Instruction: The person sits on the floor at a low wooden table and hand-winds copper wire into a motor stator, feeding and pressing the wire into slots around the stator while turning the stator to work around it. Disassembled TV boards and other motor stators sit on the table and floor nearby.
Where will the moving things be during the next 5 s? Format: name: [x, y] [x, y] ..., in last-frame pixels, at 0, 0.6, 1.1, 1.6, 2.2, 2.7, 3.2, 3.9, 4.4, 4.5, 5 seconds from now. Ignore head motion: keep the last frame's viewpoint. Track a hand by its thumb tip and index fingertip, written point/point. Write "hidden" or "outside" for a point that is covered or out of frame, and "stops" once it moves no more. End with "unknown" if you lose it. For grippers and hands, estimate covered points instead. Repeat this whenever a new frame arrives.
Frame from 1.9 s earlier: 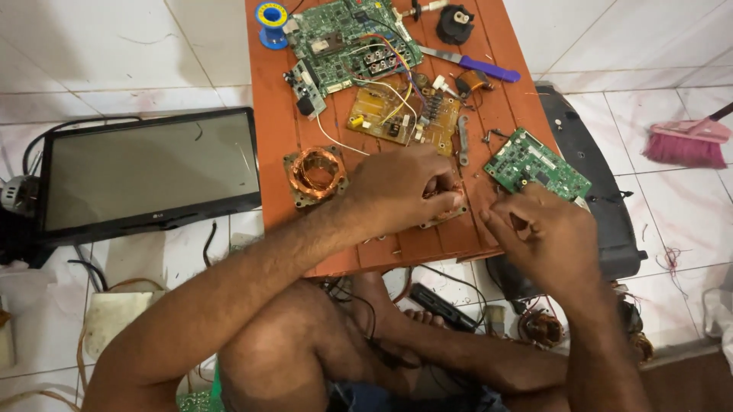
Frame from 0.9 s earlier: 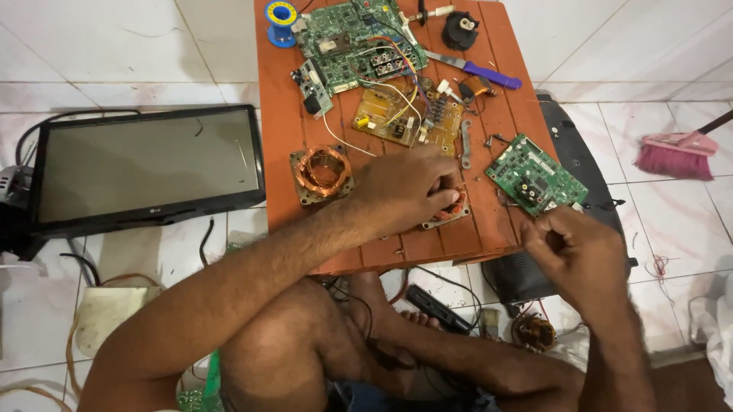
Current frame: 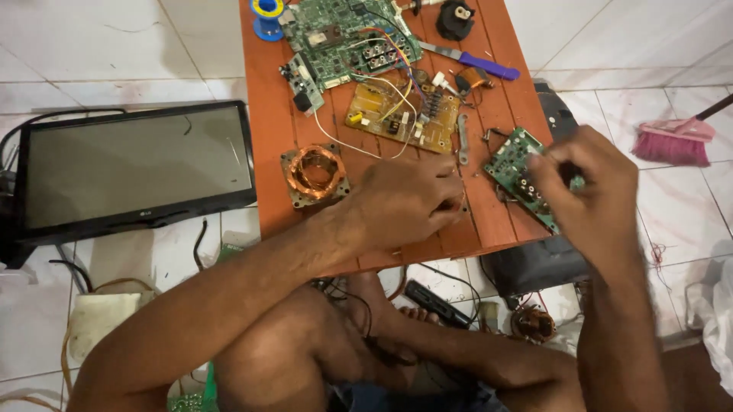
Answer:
thin copper wire strand: [525, 160] [490, 246] [473, 276] [496, 344] [499, 295] [485, 265] [469, 219] [481, 218] [465, 202] [461, 197] [451, 186]
left hand: [450, 210]/[441, 208] [442, 220]/[445, 197] [443, 231]/[451, 232] [450, 223]/[460, 233] [484, 279]/[484, 265] [492, 251]/[491, 248] [466, 187]/[459, 187] [478, 206]/[470, 213] [427, 166]/[422, 169] [417, 168]/[418, 170] [416, 171]/[413, 172]
right hand: [532, 164]/[545, 181] [502, 257]/[514, 280] [474, 299]/[470, 316] unknown

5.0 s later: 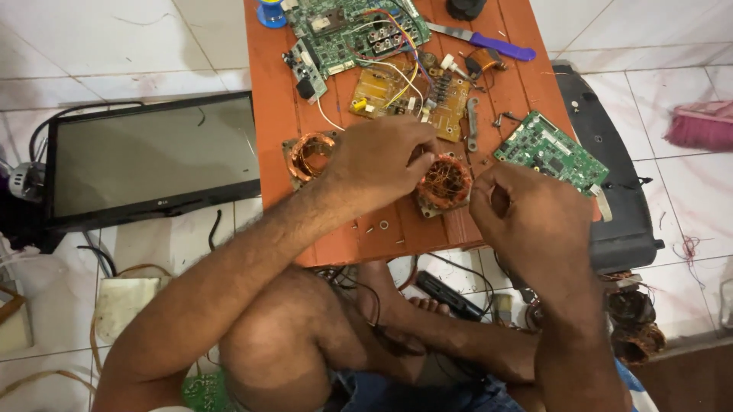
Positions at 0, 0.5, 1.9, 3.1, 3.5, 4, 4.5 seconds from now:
thin copper wire strand: [458, 172] [460, 178] [476, 169] [464, 157] [459, 157] stops
left hand: [422, 157]/[419, 157] [421, 157]/[417, 160] [446, 158]/[460, 156] [432, 143]/[439, 136] [430, 151]/[432, 138] [427, 155]/[427, 150] [427, 157]/[428, 151]
right hand: [486, 198]/[487, 204] [478, 194]/[479, 193] [491, 182]/[493, 179] [491, 166]/[490, 172] [488, 158]/[487, 162] [483, 165]/[482, 170] [493, 162]/[487, 168]

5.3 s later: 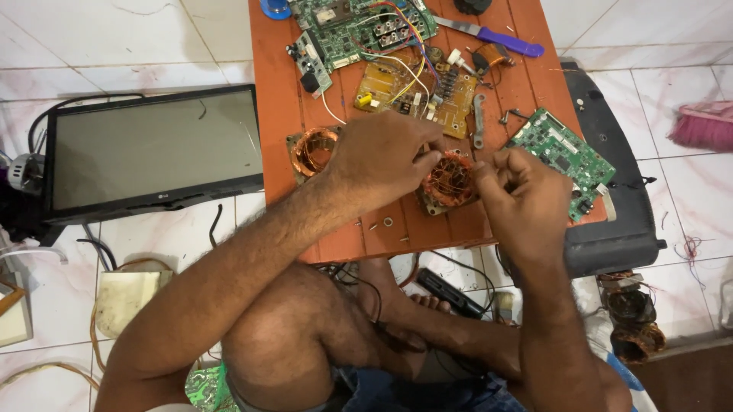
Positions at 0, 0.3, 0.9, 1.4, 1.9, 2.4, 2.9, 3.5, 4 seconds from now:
thin copper wire strand: [462, 158] [462, 163] [461, 159] [461, 160] [476, 163] [470, 160] [470, 167] [468, 157] [466, 157]
left hand: [431, 154]/[436, 148] [435, 159]/[439, 149] [432, 161]/[437, 149] [432, 163]/[440, 149] [445, 161]/[448, 144] [448, 157]/[449, 155] [450, 158]/[447, 153] [448, 154]/[450, 154] [437, 149]/[440, 143]
right hand: [486, 166]/[480, 173] [484, 174]/[476, 182] [486, 163]/[473, 177] [491, 160]/[476, 175] [502, 161]/[490, 172] [484, 171]/[483, 159] [479, 179]/[481, 174] [483, 169]/[484, 165] [493, 168]/[487, 164]

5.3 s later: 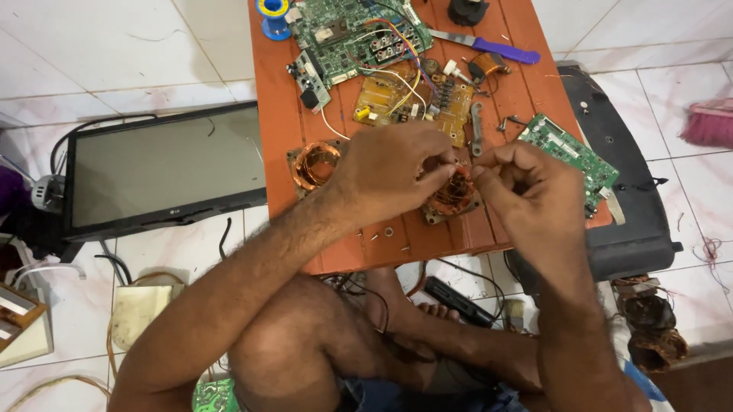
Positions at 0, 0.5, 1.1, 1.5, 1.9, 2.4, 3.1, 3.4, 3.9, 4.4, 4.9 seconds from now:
left hand: [448, 167]/[445, 160] [444, 151]/[433, 167] [433, 139]/[425, 158] [432, 147]/[427, 158] [430, 155]/[424, 158] [429, 156]/[425, 160] [433, 158]/[422, 166] [432, 160]/[425, 165] [431, 160]/[428, 162] stops
right hand: [481, 169]/[476, 171] [470, 178]/[469, 174] [482, 181]/[479, 181] [483, 183]/[477, 186] [477, 183]/[470, 189] [480, 184]/[473, 190] [474, 190]/[470, 191] [472, 190]/[466, 191] [477, 192]/[472, 192] [473, 188]/[468, 192] [471, 191]/[466, 194]

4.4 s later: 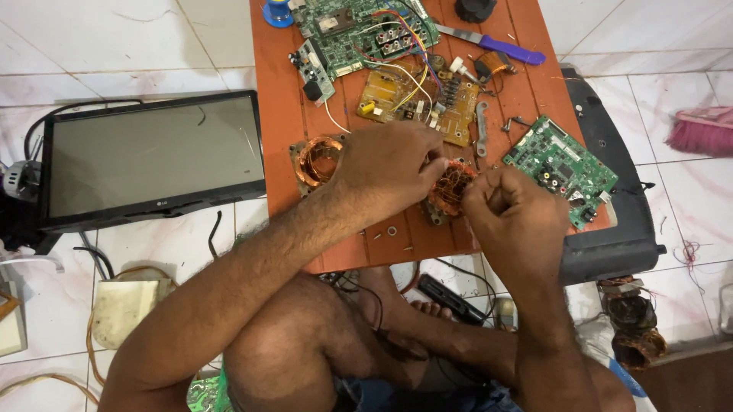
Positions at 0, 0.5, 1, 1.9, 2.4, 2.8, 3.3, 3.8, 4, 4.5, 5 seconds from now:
thin copper wire strand: [459, 177] [460, 176] [458, 176] [456, 177] [456, 179] [469, 179] [443, 162] [397, 102] [364, 92] [433, 108] [404, 129]
left hand: [437, 159]/[431, 163] [439, 161]/[435, 162] [441, 164]/[438, 158] [439, 167]/[433, 162] [442, 168]/[439, 164] [438, 170]/[445, 178] [402, 128]/[394, 131] [306, 34]/[307, 36] [292, 19]/[289, 20] [428, 114]/[433, 86] [437, 196]/[422, 182]
right hand: [477, 190]/[473, 194] [476, 193]/[470, 195] [473, 192]/[463, 196] [469, 191]/[462, 194] [469, 190]/[457, 190] [466, 183]/[459, 188] [475, 183]/[481, 169] [458, 158]/[455, 140] [407, 150]/[393, 116] [408, 118]/[396, 124] [391, 109]/[379, 108]

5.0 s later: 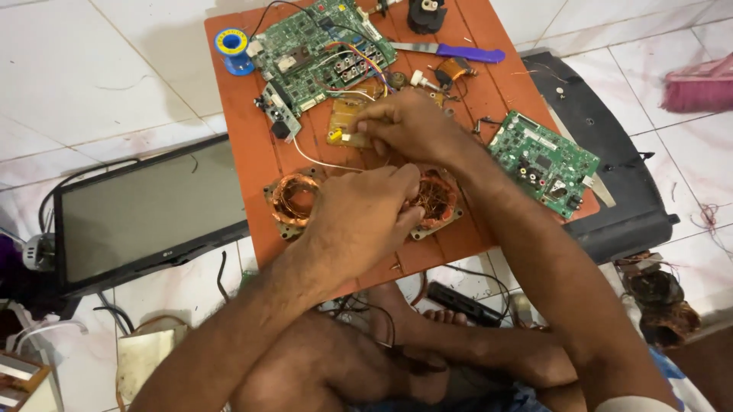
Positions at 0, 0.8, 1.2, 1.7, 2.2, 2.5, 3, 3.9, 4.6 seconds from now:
thin copper wire strand: [376, 147] [399, 142] [461, 182] [507, 281] [553, 309] [539, 313] [505, 316] [483, 309] [464, 314]
left hand: [417, 209]/[400, 197] [414, 214]/[409, 196] [409, 201]/[436, 169] [412, 198]/[421, 188] [423, 218]/[424, 208] [425, 230]/[421, 219] [424, 231]/[423, 218] [483, 319]/[470, 303] [456, 312]/[446, 305]
right hand: [361, 129]/[350, 129] [397, 81]/[378, 82] [500, 185]/[466, 172] [585, 329]/[553, 291] [580, 332]/[573, 300] [575, 340]/[572, 326] [522, 344]/[526, 342] [478, 319]/[472, 310] [465, 322]/[467, 305]

